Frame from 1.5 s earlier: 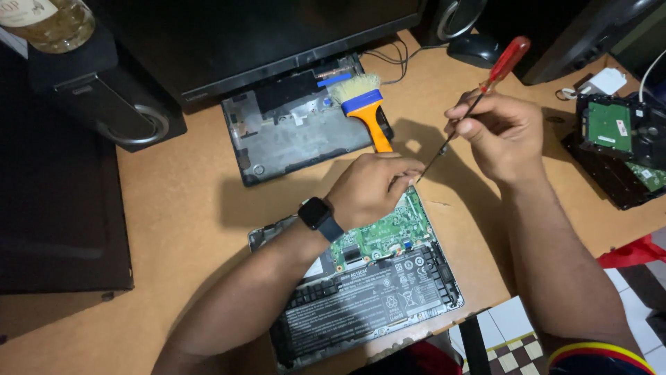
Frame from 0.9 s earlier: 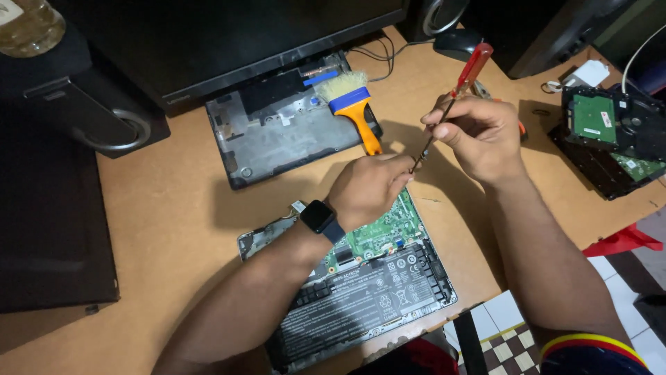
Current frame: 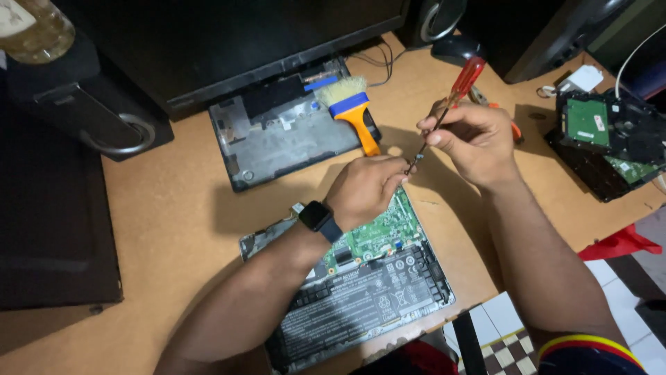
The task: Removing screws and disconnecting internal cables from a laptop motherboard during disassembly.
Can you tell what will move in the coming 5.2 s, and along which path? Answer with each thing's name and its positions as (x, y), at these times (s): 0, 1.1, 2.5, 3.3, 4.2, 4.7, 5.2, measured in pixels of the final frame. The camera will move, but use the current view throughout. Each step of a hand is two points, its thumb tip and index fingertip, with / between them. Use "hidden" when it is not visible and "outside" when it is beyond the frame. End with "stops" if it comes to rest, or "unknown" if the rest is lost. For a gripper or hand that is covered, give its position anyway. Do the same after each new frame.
red-handled screwdriver: (442, 116) (441, 123) (450, 127) (442, 129) (442, 122) (456, 118) (441, 120)
right hand: (427, 135)/(427, 123) (423, 144)/(423, 138) (437, 137)/(433, 140) (427, 141)/(424, 146) (425, 130)/(433, 128) (443, 123)/(426, 114) (433, 132)/(425, 124)

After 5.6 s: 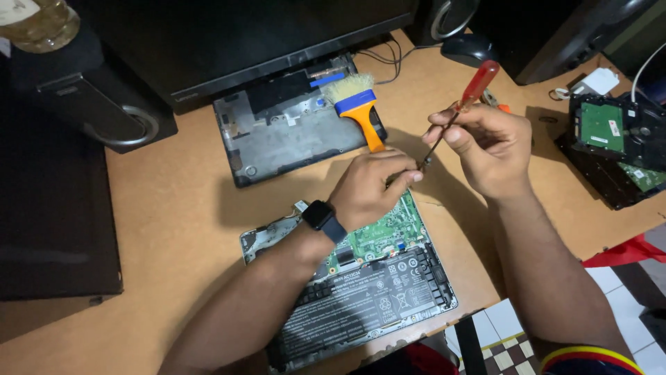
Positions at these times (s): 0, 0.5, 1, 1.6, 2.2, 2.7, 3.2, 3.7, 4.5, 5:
red-handled screwdriver: (454, 118) (455, 117) (469, 108) (457, 114) (457, 115) (455, 120) (456, 117) (451, 118) (480, 99) (483, 94)
left hand: (415, 167)/(421, 172) (402, 172)/(418, 166) (403, 185)/(412, 181) (400, 178)/(399, 193) (401, 181)/(402, 189) (401, 177)/(396, 193) (409, 179)/(406, 184) (413, 178)/(411, 179) (409, 185)/(406, 186) (401, 188)/(410, 187)
right hand: (444, 129)/(437, 115) (453, 121)/(446, 112) (466, 111)/(463, 103) (453, 118)/(447, 109) (453, 122)/(447, 115) (449, 125)/(441, 116) (444, 126)/(441, 106) (442, 131)/(443, 123) (477, 107)/(478, 104) (484, 95)/(483, 93)

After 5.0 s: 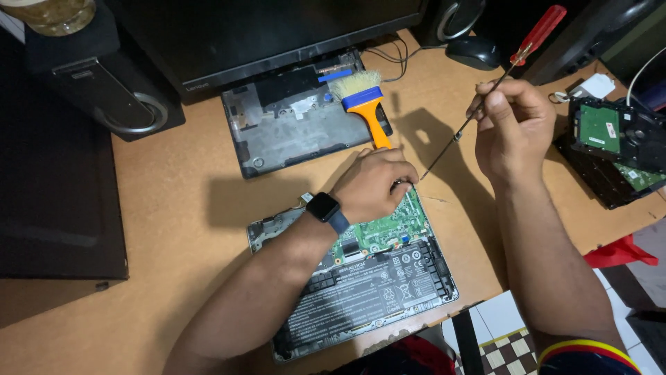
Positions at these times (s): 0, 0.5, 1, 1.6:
red-handled screwdriver: (490, 93) (494, 90) (464, 111) (459, 115)
left hand: (406, 183)/(415, 182) (416, 182)/(415, 189) (427, 156)/(436, 154) (422, 158)/(431, 152)
right hand: (491, 93)/(490, 91) (494, 91)/(492, 89) (469, 106)/(463, 103) (460, 114)/(459, 110)

